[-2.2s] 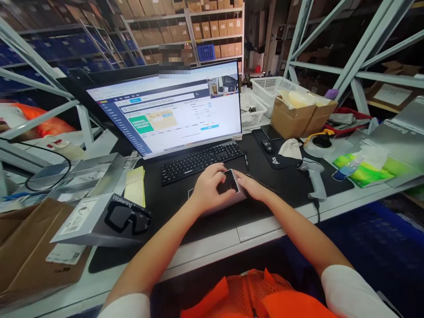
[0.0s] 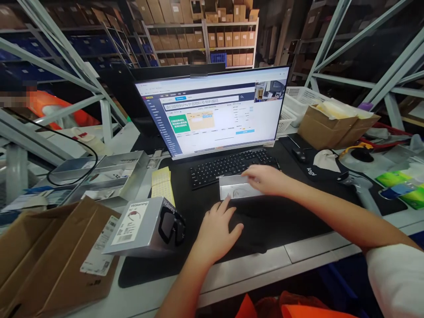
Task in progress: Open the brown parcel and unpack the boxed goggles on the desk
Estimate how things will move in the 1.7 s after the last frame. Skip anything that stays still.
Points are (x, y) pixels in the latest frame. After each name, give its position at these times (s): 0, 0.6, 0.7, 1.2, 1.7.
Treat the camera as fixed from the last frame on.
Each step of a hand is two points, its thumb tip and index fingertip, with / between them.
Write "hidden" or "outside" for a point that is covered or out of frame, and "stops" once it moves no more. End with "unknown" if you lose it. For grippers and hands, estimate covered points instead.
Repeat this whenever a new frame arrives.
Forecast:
silver inner box tray: (240, 186) (246, 191) stops
white illustrated card: (238, 192) (245, 193) (245, 192) (252, 191) (311, 187)
right hand: (249, 179)/(240, 175) (253, 194)/(242, 188) (253, 191)/(245, 187) (249, 190)/(250, 191) (319, 180)/(326, 172)

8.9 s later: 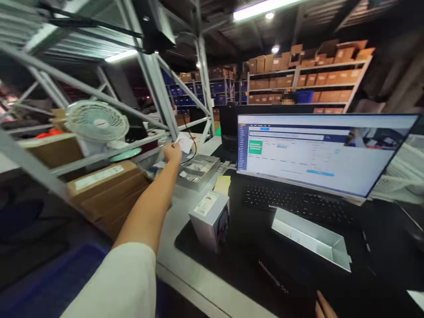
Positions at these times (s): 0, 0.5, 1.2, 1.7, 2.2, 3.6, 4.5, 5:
black goggles case: (282, 278) (282, 278) (282, 278) (282, 278) (282, 278) (286, 263) (292, 269) (300, 276)
white illustrated card: (417, 302) (417, 302) (417, 302) (417, 302) outside outside stops
white illustrated card: (185, 141) (229, 186) (306, 224) (295, 224) stops
left hand: (176, 145)/(176, 148) (217, 203)/(201, 188) (303, 216)/(308, 207) (288, 271)/(297, 259) (281, 267)/(282, 267) (253, 226)/(260, 233) (275, 253)/(262, 261) (339, 301)/(320, 296)

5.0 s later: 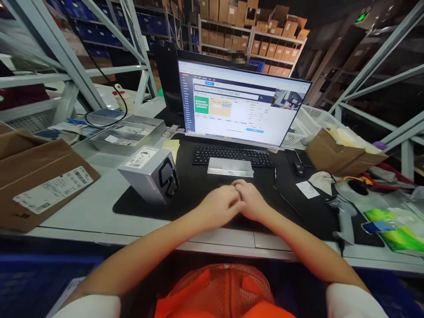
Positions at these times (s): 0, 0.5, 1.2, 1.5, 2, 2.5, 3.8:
black goggles case: (229, 201) (232, 197) (240, 193) (231, 197) (231, 197) (231, 205) (234, 208)
goggles in white translucent bag: hidden hidden (237, 198) (237, 198) (230, 186) (249, 179) (279, 170)
left hand: (246, 204)/(238, 207) (218, 207)/(207, 212) (225, 198)/(230, 189) (231, 218)/(233, 191) (230, 216)/(230, 191) (229, 212)/(230, 189) (231, 222)/(222, 219)
right hand: (234, 197)/(235, 194) (252, 197)/(255, 205) (260, 196)/(257, 192) (236, 205)/(237, 200) (242, 196)/(241, 197) (257, 182)/(256, 184) (286, 170)/(283, 172)

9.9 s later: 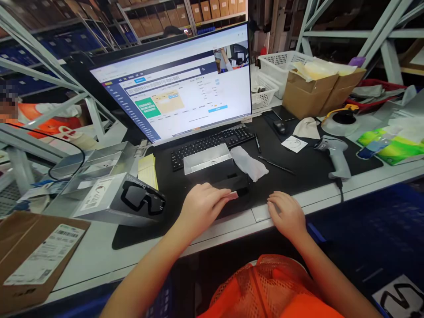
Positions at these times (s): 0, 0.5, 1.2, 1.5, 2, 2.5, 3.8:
black goggles case: (231, 189) (229, 191) (208, 152) (206, 149) (210, 154) (205, 155) (197, 155)
goggles in white translucent bag: (249, 163) (249, 163) (249, 163) (249, 163) (249, 163) (244, 162) (226, 168)
left hand: (227, 197)/(229, 192) (219, 217)/(213, 210) (201, 163)/(200, 153) (203, 156)/(201, 149) (213, 162)/(209, 157) (217, 162)/(213, 155) (214, 177)/(210, 164)
right hand: (270, 203)/(268, 201) (270, 204)/(268, 201) (273, 202)/(269, 201) (274, 203)/(269, 201) (273, 203)/(269, 201) (241, 158)/(248, 155) (239, 164)/(232, 160)

